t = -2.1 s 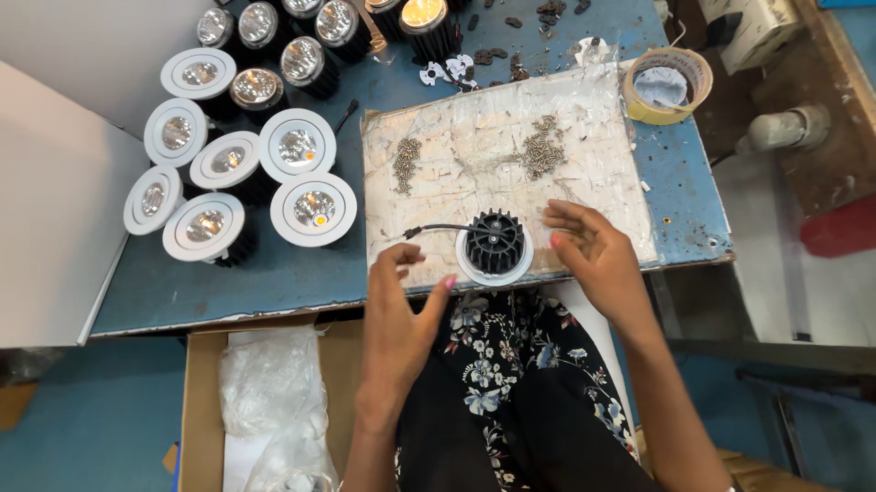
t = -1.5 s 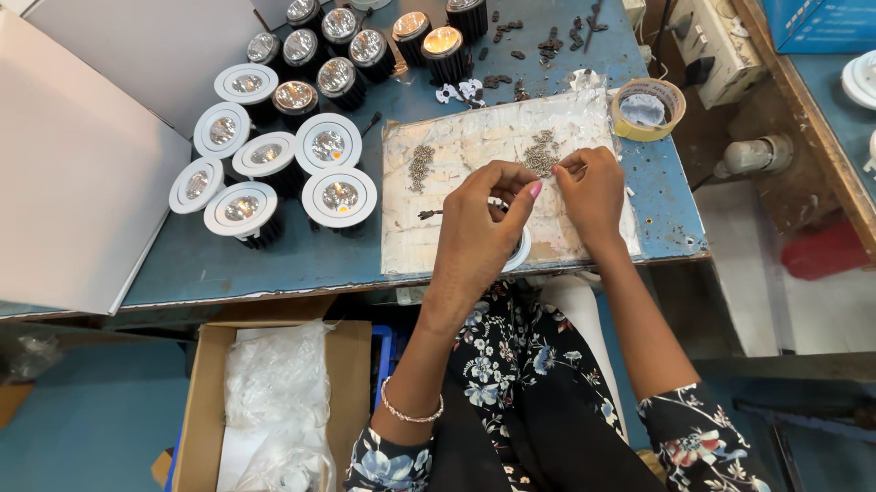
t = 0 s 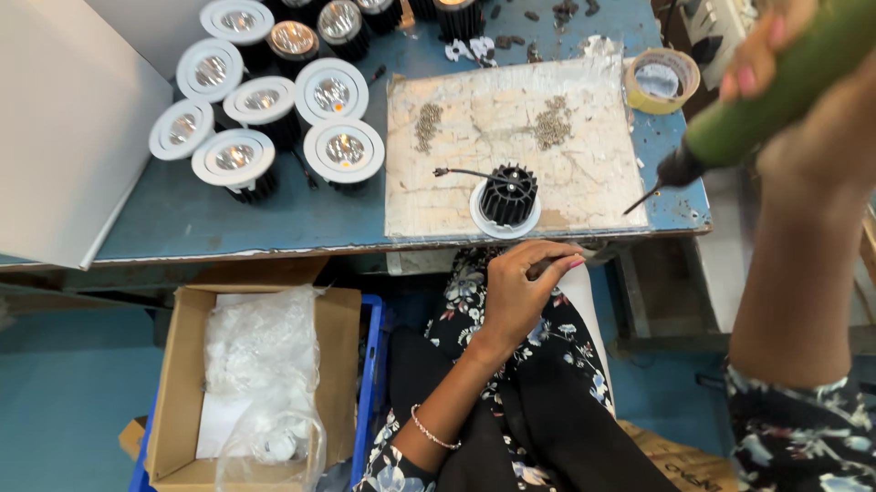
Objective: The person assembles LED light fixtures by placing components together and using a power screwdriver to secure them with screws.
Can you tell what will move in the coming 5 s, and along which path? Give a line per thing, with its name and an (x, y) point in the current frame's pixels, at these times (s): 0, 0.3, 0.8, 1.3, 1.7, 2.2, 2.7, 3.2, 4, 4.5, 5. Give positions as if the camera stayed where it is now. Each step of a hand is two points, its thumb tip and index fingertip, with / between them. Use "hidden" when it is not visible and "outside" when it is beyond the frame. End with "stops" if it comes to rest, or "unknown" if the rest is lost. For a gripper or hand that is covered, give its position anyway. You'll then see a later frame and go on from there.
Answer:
LED downlight with black finned heat sink and white trim: (506, 201) (506, 201) (506, 201) (506, 201) (506, 201) (518, 213) stops
green power screwdriver: (777, 98) (763, 182) (761, 175) (796, 130) (712, 92) (671, 62) (651, 68) (640, 61) (646, 47) (660, 58) (781, 115)
small silver screw: (584, 253) (594, 258) (595, 254) (588, 251) (578, 202) (571, 185) hidden hidden hidden hidden hidden
left hand: (578, 259)/(579, 250) (588, 268)/(588, 255) (591, 266)/(587, 253) (580, 257)/(577, 248) (545, 178)/(540, 165) (541, 142)/(521, 149) (544, 145)/(521, 163) (542, 147)/(522, 163) (534, 161)/(529, 159) (540, 144)/(528, 148) (545, 128)/(522, 161)
right hand: outside (821, 117)/(756, 100) (864, 161)/(759, 130) outside/(772, 108) (830, 85)/(697, 71) (714, 17)/(659, 38) (680, 21)/(633, 44) (638, 37)/(607, 69) (624, 43)/(605, 73) (695, 39)/(621, 35) outside/(769, 110)

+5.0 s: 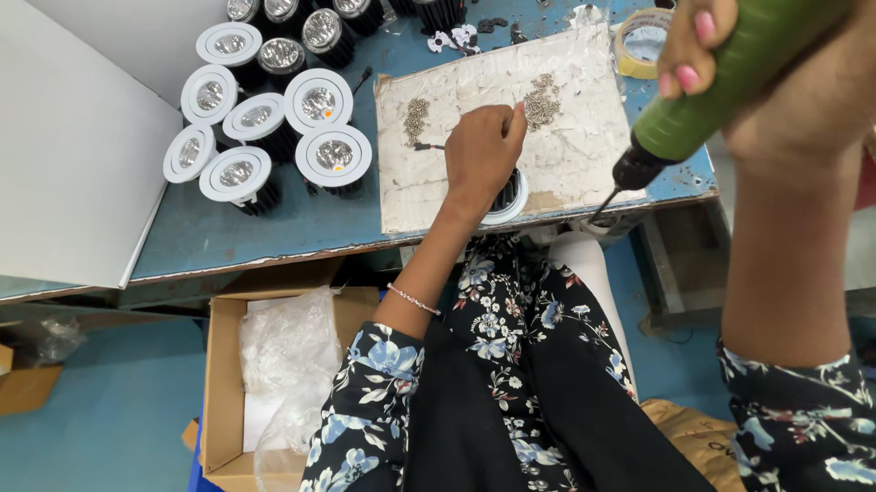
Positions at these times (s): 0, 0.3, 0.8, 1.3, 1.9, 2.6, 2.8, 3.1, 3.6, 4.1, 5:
LED downlight with black finned heat sink and white trim: (505, 195) (506, 191) (496, 186) (496, 186) (496, 186) (496, 186) (496, 186) (496, 186) (496, 186) (496, 186) (491, 180)
green power screwdriver: (739, 68) (788, 70) outside (856, 32) (833, 71) (748, 125) (741, 125) (739, 124) (734, 126) (741, 126) (765, 120)
small silver screw: hidden hidden hidden hidden (583, 219) (560, 242) stops
left hand: (522, 108)/(503, 144) (518, 118)/(503, 140) (547, 114)/(552, 109) (550, 100)/(548, 91) (579, 218)/(574, 201) (557, 251)/(548, 209) (554, 252)/(549, 209) (553, 253)/(551, 209) (555, 252)/(549, 208) (558, 251)/(542, 214) (518, 194)/(451, 154)
right hand: outside/(734, 63) outside/(761, 69) outside/(790, 62) outside/(786, 65) outside/(783, 67) outside/(731, 94) (870, 155)/(725, 100) (866, 147)/(722, 99) (857, 142)/(722, 106) (868, 122)/(735, 111) outside/(762, 95)

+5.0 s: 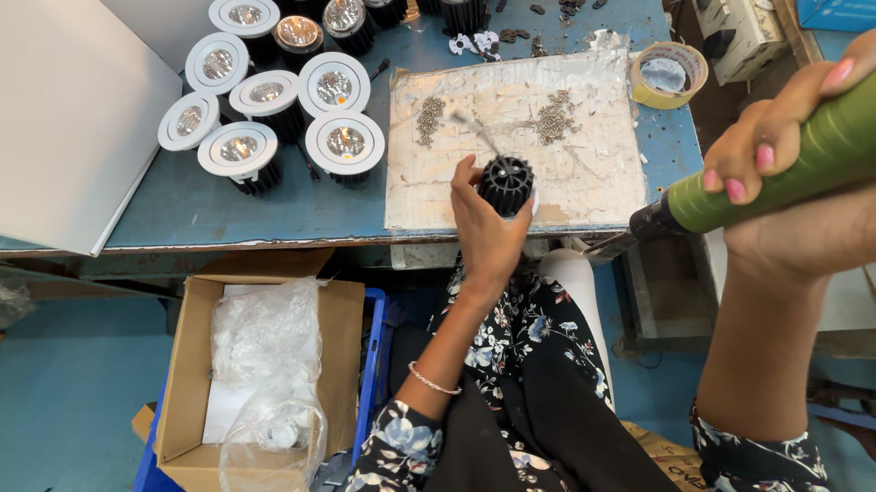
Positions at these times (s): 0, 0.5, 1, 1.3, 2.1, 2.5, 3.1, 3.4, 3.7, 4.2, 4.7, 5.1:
LED downlight with black finned heat sink and white trim: (505, 187) (520, 195) (535, 194) (535, 199) (533, 209) (532, 216) (534, 220) (535, 220) (537, 218) (538, 220) (537, 222) (537, 215)
green power screwdriver: (801, 153) (801, 114) (836, 63) (836, 38) outside (736, 15) (687, 9) (665, 10) (665, 7) (657, 18) (651, 34) (713, 40)
small silver screw: (584, 254) (600, 226) (652, 174) (679, 135) hidden hidden hidden hidden hidden hidden hidden hidden
left hand: (533, 203)/(472, 156) (548, 221)/(505, 148) (577, 174)/(553, 152) (549, 141)/(540, 132) (538, 160)/(551, 155) (539, 162)/(547, 156) (539, 164)/(546, 159) (537, 165)/(546, 158) (544, 163)/(545, 167) (541, 161)/(541, 173) (541, 174)/(540, 187) (546, 163)/(558, 151)
right hand: outside/(798, 129) outside/(785, 109) outside/(770, 61) outside/(763, 45) (874, 0)/(696, 28) (748, 45)/(647, 54) (684, 55)/(640, 42) (664, 56)/(610, 78) (675, 53)/(606, 84) (659, 75)/(600, 90) (656, 77)/(595, 90) (732, 65)/(630, 66)

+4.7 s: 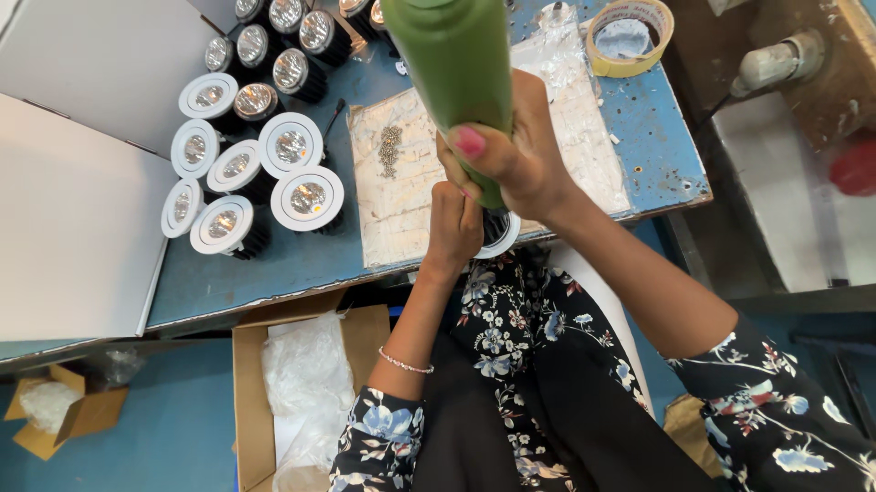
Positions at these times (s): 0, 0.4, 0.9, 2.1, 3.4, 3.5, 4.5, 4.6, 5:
LED downlight with black finned heat sink and white trim: (495, 230) (491, 227) (479, 213) (479, 219) (486, 223) (488, 223) (488, 210) (487, 213) (482, 221)
green power screwdriver: (463, 79) (521, 76) (611, 100) (532, 93) (480, 89) (482, 91) (494, 70) (501, 84) outside
left hand: (479, 186)/(483, 198) (475, 178)/(487, 162) (518, 220)/(446, 188) (471, 173)/(484, 186) (462, 175)/(475, 188) (463, 174)/(476, 186) (516, 227)/(469, 178) (515, 228)/(468, 179) (499, 239)/(458, 181)
right hand: (459, 134)/(446, 134) (524, 108)/(468, 104) (719, 32)/(575, 47) (553, 95)/(504, 90) (502, 126)/(457, 141) (501, 126)/(455, 137) (518, 89)/(492, 84) (550, 82)/(507, 78) outside

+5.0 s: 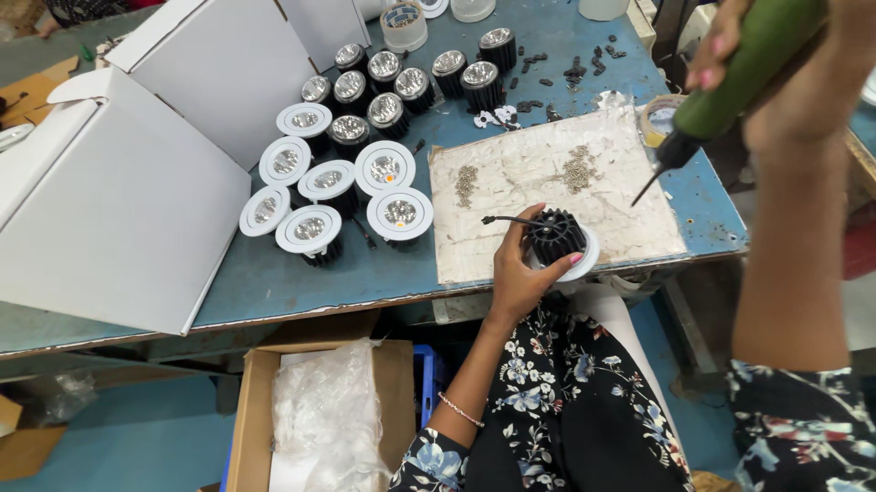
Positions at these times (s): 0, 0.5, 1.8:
LED downlight with black finned heat sink and white trim: (560, 242) (546, 245) (546, 277)
green power screwdriver: (746, 61) (764, 31) hidden
left hand: (576, 258)/(541, 206) (504, 234)/(523, 226) (498, 291)/(520, 277)
right hand: (863, 19)/(753, 52) (588, 270)/(616, 197) (519, 329)/(574, 232)

